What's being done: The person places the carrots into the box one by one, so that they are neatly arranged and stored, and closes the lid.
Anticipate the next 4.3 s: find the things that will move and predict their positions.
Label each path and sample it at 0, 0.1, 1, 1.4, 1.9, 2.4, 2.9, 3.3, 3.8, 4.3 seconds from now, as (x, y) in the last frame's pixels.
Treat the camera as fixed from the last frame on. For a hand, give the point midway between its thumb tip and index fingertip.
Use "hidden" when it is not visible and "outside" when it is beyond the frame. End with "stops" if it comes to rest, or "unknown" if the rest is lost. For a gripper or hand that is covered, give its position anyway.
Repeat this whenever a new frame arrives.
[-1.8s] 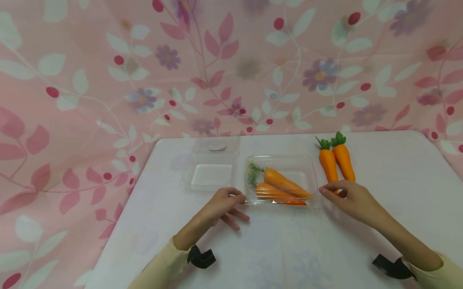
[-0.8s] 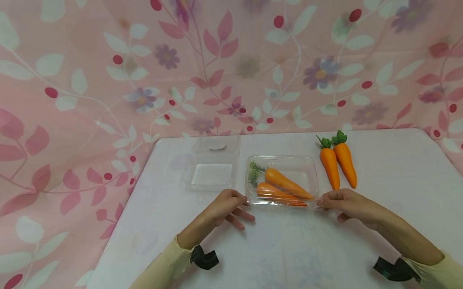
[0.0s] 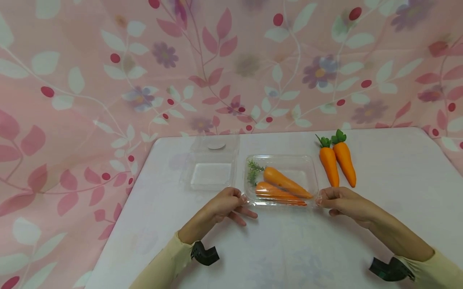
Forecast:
large clear plastic box of carrots: (281, 181) (280, 180) (283, 172) (282, 159) (279, 146) (278, 140) stops
left hand: (245, 203) (245, 203) (248, 199) (248, 200) (248, 202) (248, 204) (238, 193) (211, 172) (181, 157) (178, 161)
right hand: (318, 207) (318, 206) (316, 195) (312, 180) (306, 161) (307, 150) (314, 148) (315, 149) (316, 151) (316, 153)

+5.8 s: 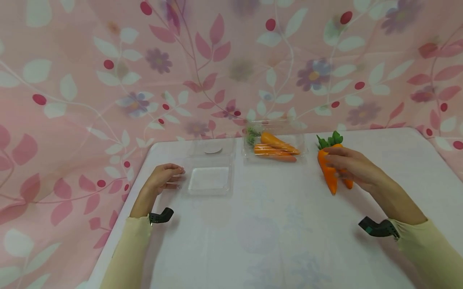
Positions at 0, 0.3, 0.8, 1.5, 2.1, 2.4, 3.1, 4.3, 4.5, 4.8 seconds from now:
orange toy carrot with green leaves: (341, 161) (341, 161) (341, 161) (341, 161) (338, 163) (340, 164) (344, 156) (269, 151) (259, 154) (245, 157)
right hand: (325, 154) (333, 152) (341, 153) (345, 160) (346, 166) (345, 166) (352, 157) (273, 154) (263, 156) (247, 160)

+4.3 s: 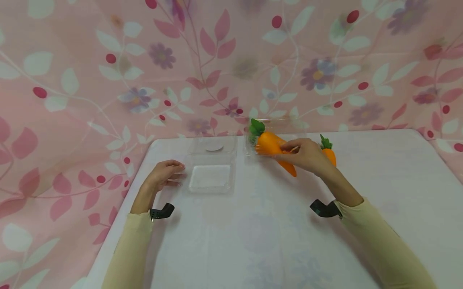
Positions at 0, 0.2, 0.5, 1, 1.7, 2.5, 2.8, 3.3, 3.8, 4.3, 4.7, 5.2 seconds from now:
orange toy carrot with green leaves: (275, 149) (264, 153) (249, 155) (222, 157) (200, 166) (201, 179) stops
right hand: (276, 153) (265, 155) (249, 158) (222, 161) (200, 171) (205, 184) (205, 185) (204, 178) (221, 163) (240, 154) (253, 151) (272, 147)

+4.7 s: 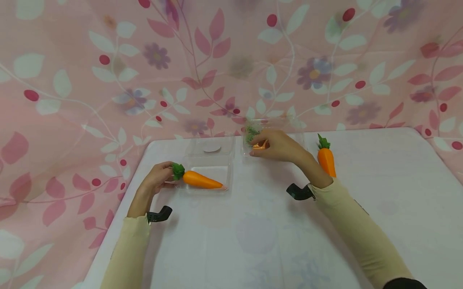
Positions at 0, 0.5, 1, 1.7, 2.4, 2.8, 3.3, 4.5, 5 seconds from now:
orange toy carrot with green leaves: (327, 164) (327, 164) (327, 164) (327, 164) (327, 164) (327, 167) (326, 167) (332, 157) (320, 151)
right hand: (250, 152) (269, 147) (283, 148) (302, 148) (319, 154) (327, 155) (326, 160) (328, 147) (316, 140)

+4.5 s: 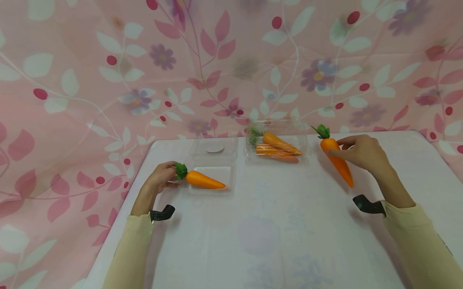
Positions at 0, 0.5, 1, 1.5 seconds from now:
orange toy carrot with green leaves: (336, 158) (324, 152) (304, 145) (276, 140)
right hand: (332, 149) (319, 142) (299, 135) (269, 134)

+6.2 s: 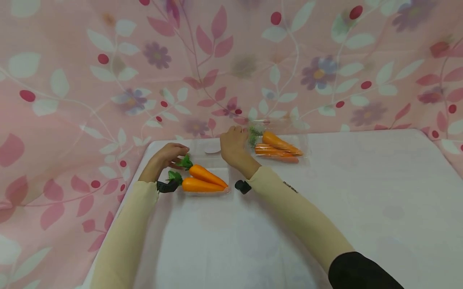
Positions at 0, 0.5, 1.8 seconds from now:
left hand: (186, 150) (187, 149) (177, 154)
right hand: (226, 144) (229, 144) (220, 127)

